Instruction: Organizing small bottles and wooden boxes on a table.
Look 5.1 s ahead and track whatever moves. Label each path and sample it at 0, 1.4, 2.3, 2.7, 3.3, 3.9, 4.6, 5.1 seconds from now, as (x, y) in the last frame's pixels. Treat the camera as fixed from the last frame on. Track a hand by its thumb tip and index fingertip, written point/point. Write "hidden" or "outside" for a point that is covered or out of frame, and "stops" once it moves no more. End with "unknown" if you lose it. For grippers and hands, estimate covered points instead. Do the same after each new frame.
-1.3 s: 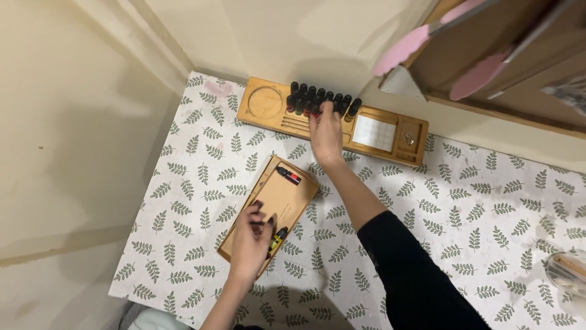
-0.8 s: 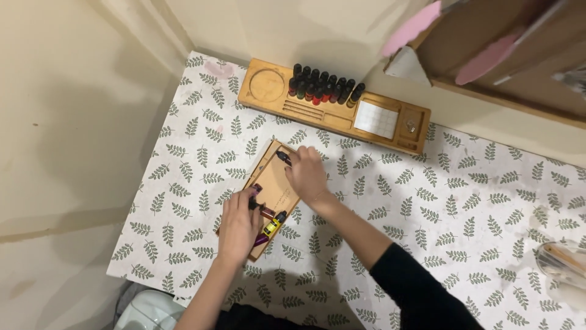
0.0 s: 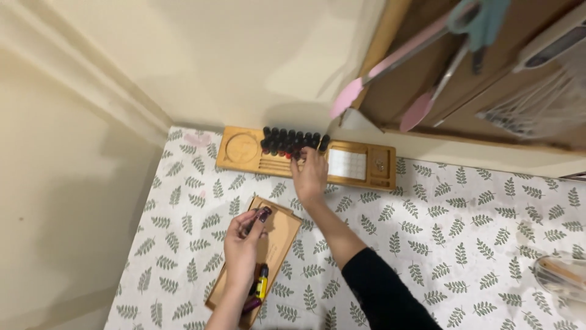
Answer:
dark violet bottle with black cap: (259, 217) (299, 158) (304, 151) stops
brown bottle with black cap: (255, 275) (255, 275) (251, 256) (317, 182) (312, 158) stops
purple bottle with black cap: (252, 303) (246, 310) (243, 299) (234, 288) (246, 290) (275, 246) (321, 155) (320, 152)
yellow bottle with black cap: (262, 283) (262, 283) (262, 283) (262, 283) (262, 283) (260, 273) (259, 264) (260, 266)
left hand: (260, 221)/(256, 213) (233, 313)/(228, 296) (242, 308)/(236, 295) (225, 297)/(227, 290) (233, 301)/(239, 289) (267, 249)/(268, 236) (251, 279)/(245, 259) (258, 275)/(251, 263)
right hand: (293, 160)/(303, 150) (293, 171)/(303, 164) (258, 263)/(252, 251) (315, 188)/(315, 176) (308, 165)/(316, 157) (279, 252)/(278, 242) (317, 163)/(331, 149) (311, 186)/(335, 148)

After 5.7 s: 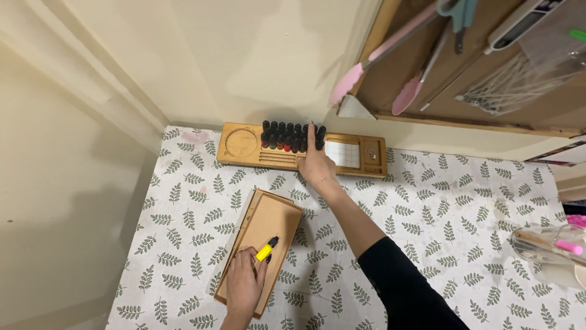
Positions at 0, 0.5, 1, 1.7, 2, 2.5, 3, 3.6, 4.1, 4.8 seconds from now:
yellow bottle with black cap: (266, 249) (267, 249) (265, 249) (264, 247) (264, 247) (264, 248) (265, 247) (262, 183) (259, 224) (253, 220)
left hand: (264, 262)/(255, 255) (264, 263)/(254, 255) (261, 261)/(253, 254) (261, 260)/(253, 251) (261, 261)/(254, 252) (261, 260)/(253, 252) (262, 260)/(255, 252) (250, 190)/(256, 185) (249, 232)/(257, 227) (242, 228)/(254, 224)
right hand: (303, 162)/(316, 124) (295, 160)/(305, 120) (285, 159)/(294, 121) (284, 160)/(293, 122) (279, 156)/(293, 116) (279, 161)/(286, 122) (275, 159)/(273, 121) (302, 224)/(300, 201) (285, 224)/(285, 199) (261, 169)/(263, 143)

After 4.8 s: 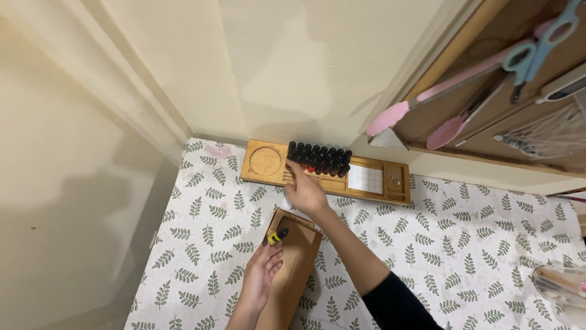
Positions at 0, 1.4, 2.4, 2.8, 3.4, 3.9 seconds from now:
yellow bottle with black cap: (277, 237) (296, 154) stops
tan box lid with red shapes: (288, 270) (288, 270) (289, 324) (196, 326) (216, 324) (270, 314)
tan box with colored shape compartments: (274, 222) (274, 222) (297, 252) (300, 293) (314, 298) (325, 303)
left hand: (265, 244)/(276, 240) (234, 268)/(251, 271) (256, 299)/(258, 301) (197, 308)/(213, 307) (186, 323)/(198, 320) (240, 306)/(245, 309)
right hand: (290, 186)/(292, 159) (316, 204)/(324, 184) (320, 296)/(318, 284) (327, 306)/(327, 296) (333, 303)/(337, 293) (347, 310)/(347, 290)

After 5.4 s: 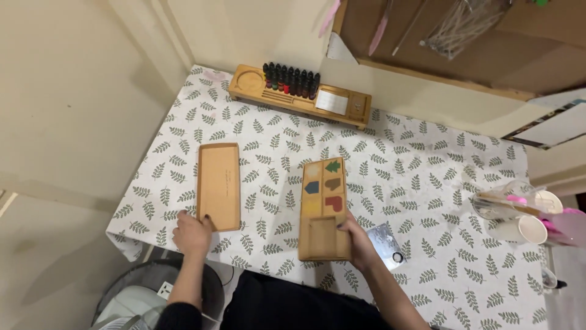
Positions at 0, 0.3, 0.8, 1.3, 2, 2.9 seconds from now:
tan box lid with red shapes: (219, 187) (230, 181) (305, 195) (302, 200) (266, 201) (272, 214)
tan box with colored shape compartments: (324, 209) (334, 206) (328, 198) (325, 205) (306, 202) (299, 214)
left hand: (205, 216)/(178, 211) (209, 210)/(207, 200) (312, 256)/(319, 239) (321, 214)/(276, 173) (251, 208)/(271, 207) (276, 207)/(284, 203)
right hand: (340, 224)/(333, 204) (361, 227)/(342, 214) (328, 211)/(309, 204) (335, 195)/(297, 193) (326, 197)/(319, 188) (328, 204)/(323, 192)

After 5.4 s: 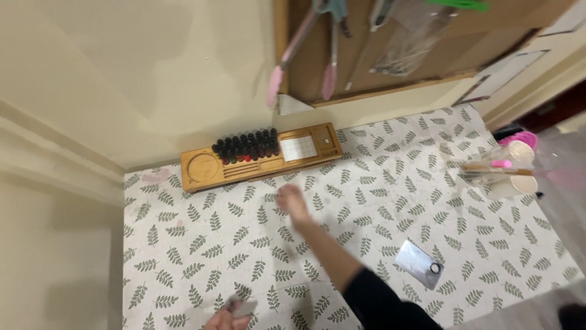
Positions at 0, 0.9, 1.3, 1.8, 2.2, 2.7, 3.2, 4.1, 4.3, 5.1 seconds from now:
paper cup of small metal pieces: hidden hidden (496, 187) (496, 187) (496, 187) (496, 187) (496, 187) (503, 192) (542, 199) (513, 171)
right hand: (285, 195)/(283, 185) (515, 260)/(466, 235) (527, 252)/(494, 231) (489, 247)/(477, 251) (550, 242)/(554, 211) outside outside/(583, 241) (506, 200)/(508, 182) (544, 205)/(545, 186) (525, 182)/(530, 152)

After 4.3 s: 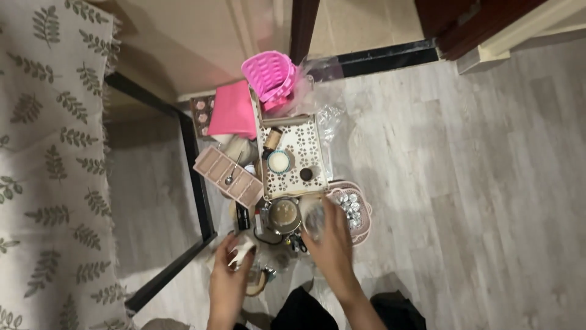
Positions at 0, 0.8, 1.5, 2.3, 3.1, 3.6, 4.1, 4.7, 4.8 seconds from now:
paper cup of small metal pieces: (315, 217) outside outside stops
left hand: (252, 258)/(235, 238) outside/(81, 322) outside/(142, 301) (217, 314)/(230, 323) outside outside outside outside outside
right hand: (303, 232)/(323, 195) outside outside (305, 310)/(308, 298) unknown

